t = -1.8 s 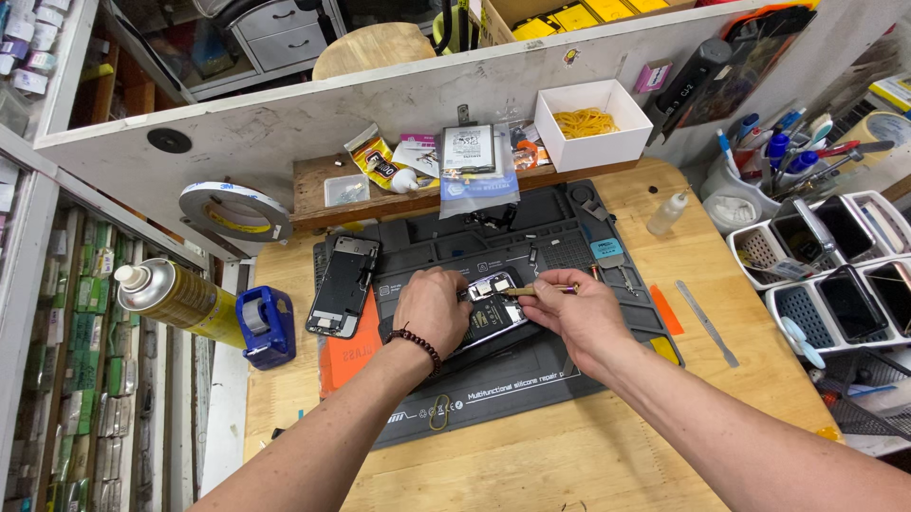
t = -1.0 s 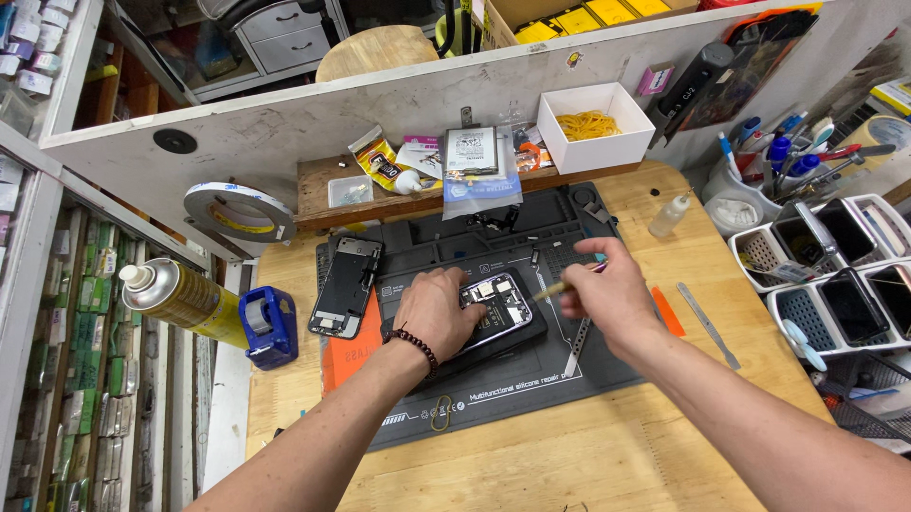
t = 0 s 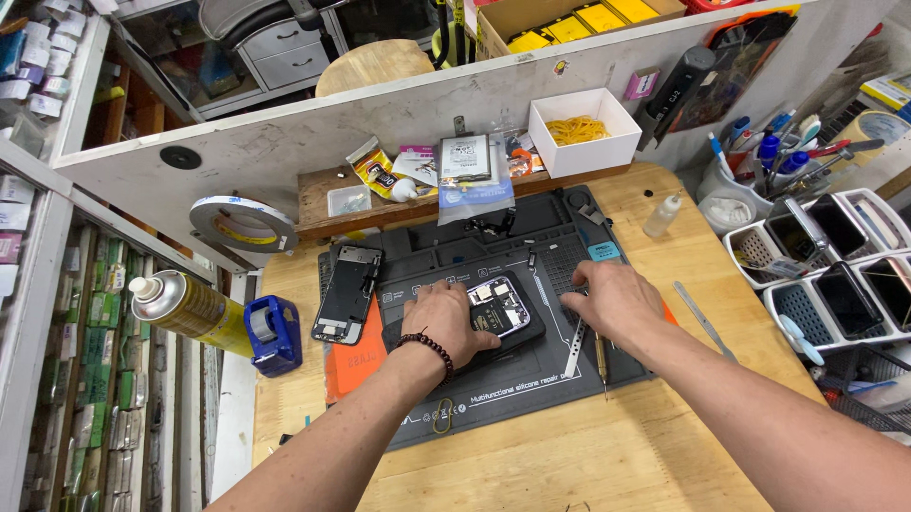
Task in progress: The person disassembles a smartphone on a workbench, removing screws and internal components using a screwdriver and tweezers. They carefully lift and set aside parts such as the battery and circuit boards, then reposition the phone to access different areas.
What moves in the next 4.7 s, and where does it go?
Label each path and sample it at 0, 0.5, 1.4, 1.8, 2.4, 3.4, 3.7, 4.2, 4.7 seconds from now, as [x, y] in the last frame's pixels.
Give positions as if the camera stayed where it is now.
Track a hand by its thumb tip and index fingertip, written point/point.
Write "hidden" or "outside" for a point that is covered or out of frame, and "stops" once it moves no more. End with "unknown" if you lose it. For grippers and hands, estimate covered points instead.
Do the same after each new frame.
left hand: [497, 347]/[459, 303] [502, 348]/[464, 301] [500, 347]/[462, 304] [501, 347]/[463, 301] [503, 354]/[476, 309] stops
right hand: [567, 302]/[580, 286] [585, 301]/[586, 293] [582, 309]/[591, 300] [577, 288]/[585, 278] [512, 259]/[508, 252] [507, 272]/[500, 254] stops

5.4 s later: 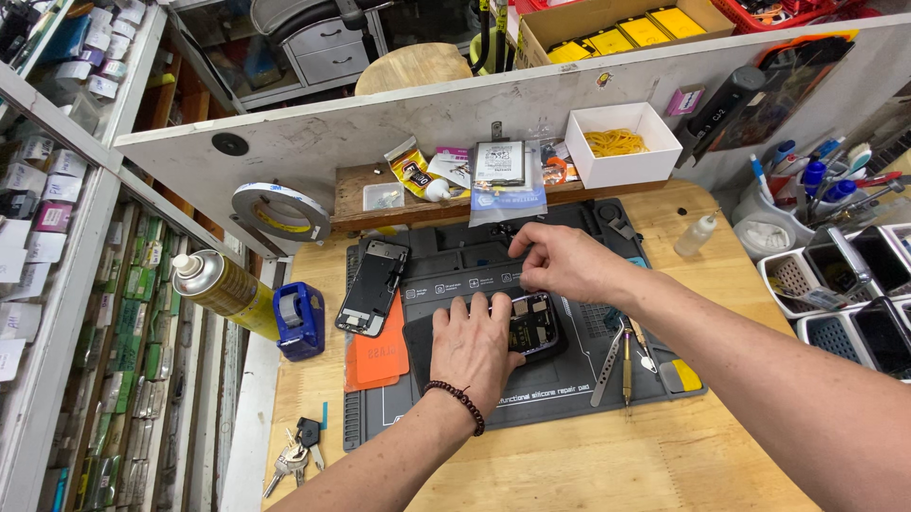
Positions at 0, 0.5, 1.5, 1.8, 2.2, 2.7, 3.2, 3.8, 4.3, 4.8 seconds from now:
opened smartphone body: [517, 326] [517, 329] [513, 326] [515, 327] [514, 327] [513, 325] [512, 324] [514, 327] [515, 325] [505, 309]
small SIM ejector pin: [524, 284] [516, 285] [513, 282] [523, 280] [521, 283] [514, 283] [513, 282] [521, 279] [526, 280] [587, 276]
left hand: [516, 363]/[497, 313] [519, 365]/[499, 315] [518, 364]/[496, 315] [521, 366]/[497, 314] [520, 364]/[497, 312] [519, 363]/[495, 310] [518, 360]/[494, 310] [521, 366]/[495, 314] [519, 365]/[498, 311] [506, 343]/[487, 299]
right hand: [525, 276]/[518, 256] [521, 287]/[522, 280] [513, 279]/[513, 278] [524, 279]/[525, 280] [521, 281]/[520, 279] [519, 281]/[520, 278] [515, 277]/[516, 276] [522, 271]/[517, 255] [528, 278]/[514, 267] [584, 284]/[583, 280]

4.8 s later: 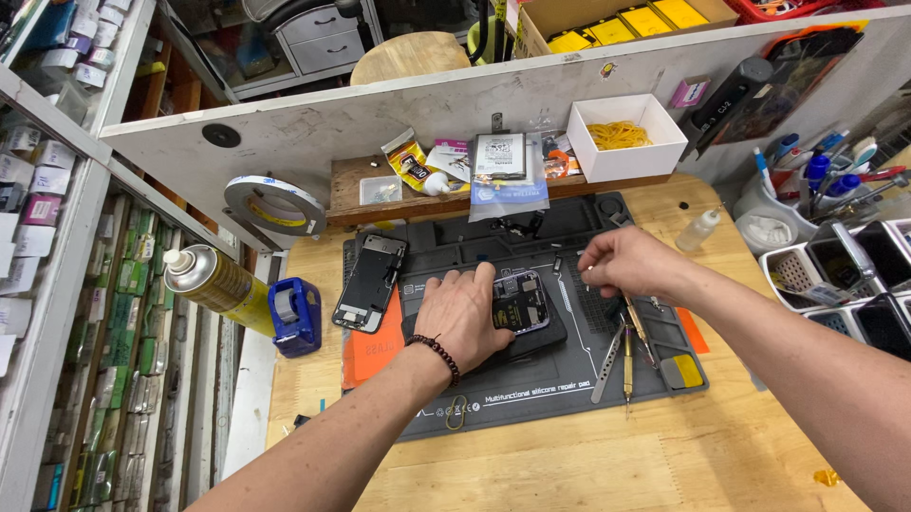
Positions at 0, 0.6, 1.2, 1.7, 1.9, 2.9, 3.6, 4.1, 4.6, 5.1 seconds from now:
opened smartphone body: [504, 304] [503, 303] [503, 304] [506, 308] [507, 309] [508, 314] stops
small SIM ejector pin: [587, 270] hidden hidden [529, 269] [527, 271] [526, 278] [528, 280] [530, 283] [530, 285] [515, 281]
left hand: [505, 339]/[486, 294] [504, 326]/[490, 294] [503, 326]/[491, 295] [505, 334]/[493, 297] [507, 335]/[494, 297] [524, 319]/[505, 292] [525, 316]/[511, 294] [522, 309]/[510, 299] stops
right hand: [583, 279]/[582, 274] [621, 319]/[598, 300] [588, 295]/[591, 288] [531, 260]/[527, 253] [529, 266]/[527, 260] [529, 279]/[533, 270] [535, 271]/[536, 272] [532, 273]/[533, 276] [530, 278]/[533, 279] [519, 280]/[524, 279]

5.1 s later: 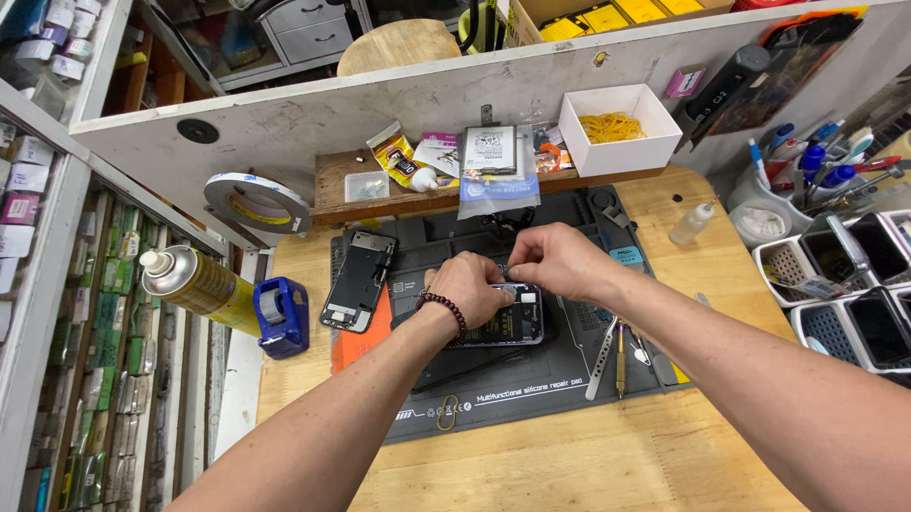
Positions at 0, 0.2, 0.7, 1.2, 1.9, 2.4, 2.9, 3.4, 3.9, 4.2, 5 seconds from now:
small SIM ejector pin: [508, 276] [508, 277] [511, 274] hidden hidden hidden [541, 284] [655, 287] [646, 316] hidden hidden
small SIM card tray: hidden hidden hidden hidden [605, 234] [576, 251] stops
left hand: [512, 301]/[500, 291] [511, 303]/[499, 292] [515, 305]/[494, 276] [516, 309]/[496, 270] [512, 304]/[496, 287] [497, 301]/[497, 287] [514, 345]/[496, 295] [511, 340]/[493, 290] [513, 342]/[492, 287] [512, 341]/[490, 290] [504, 359]/[476, 289]
right hand: [512, 275]/[517, 274] [510, 275]/[515, 274] [521, 273]/[512, 266] [533, 284]/[520, 278] [616, 235]/[614, 238] [593, 247]/[588, 243] [548, 280]/[541, 272] [660, 291]/[657, 279] [652, 319]/[650, 311] [604, 324]/[623, 329] [593, 317]/[605, 326]

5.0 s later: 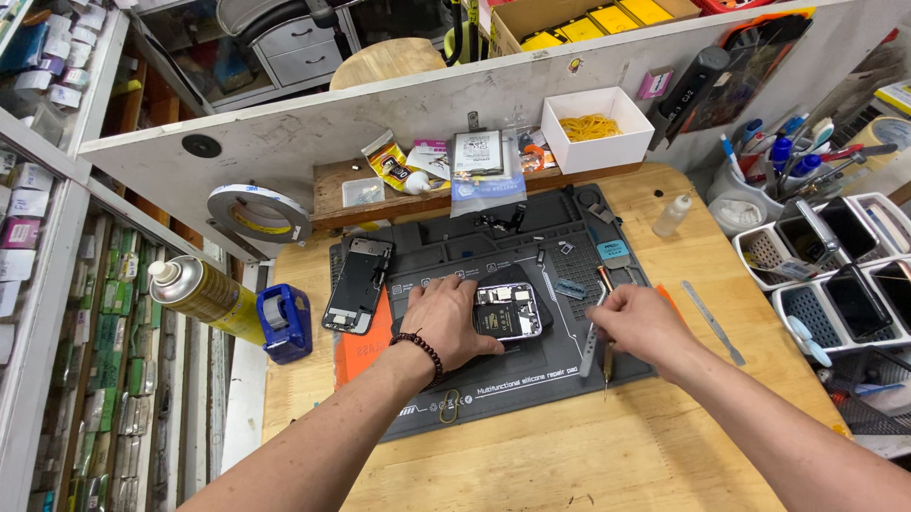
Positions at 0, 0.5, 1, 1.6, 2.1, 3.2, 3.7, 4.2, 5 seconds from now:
perforated metal tweezers: [591, 341] [555, 300] [544, 289] [537, 290] [537, 292] [522, 295] [522, 298] [524, 300] [523, 286]
right hand: [587, 312]/[599, 321] [545, 309]/[545, 295] [539, 292]/[536, 282] [535, 295]/[532, 289] [535, 297]/[534, 292] [526, 302]/[526, 294] [529, 304]/[526, 295] [530, 298]/[527, 299] [530, 293]/[527, 281]

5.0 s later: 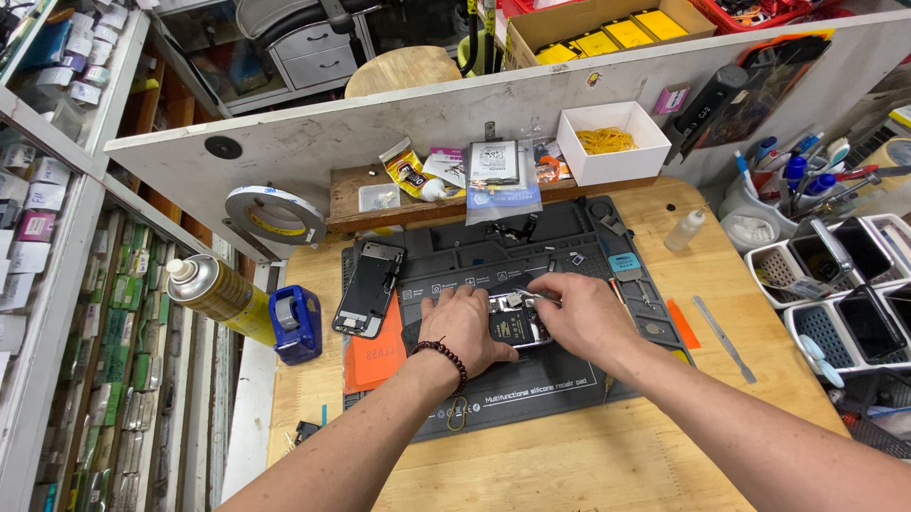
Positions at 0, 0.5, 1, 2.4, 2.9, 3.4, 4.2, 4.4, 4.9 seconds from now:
perforated metal tweezers: [535, 296] [531, 314] [530, 320] [534, 321] [531, 316] stops
right hand: [540, 302]/[537, 291] [532, 321]/[529, 308] [529, 329]/[526, 314] [537, 328]/[537, 315] [535, 319]/[533, 311] [535, 315]/[535, 317] stops

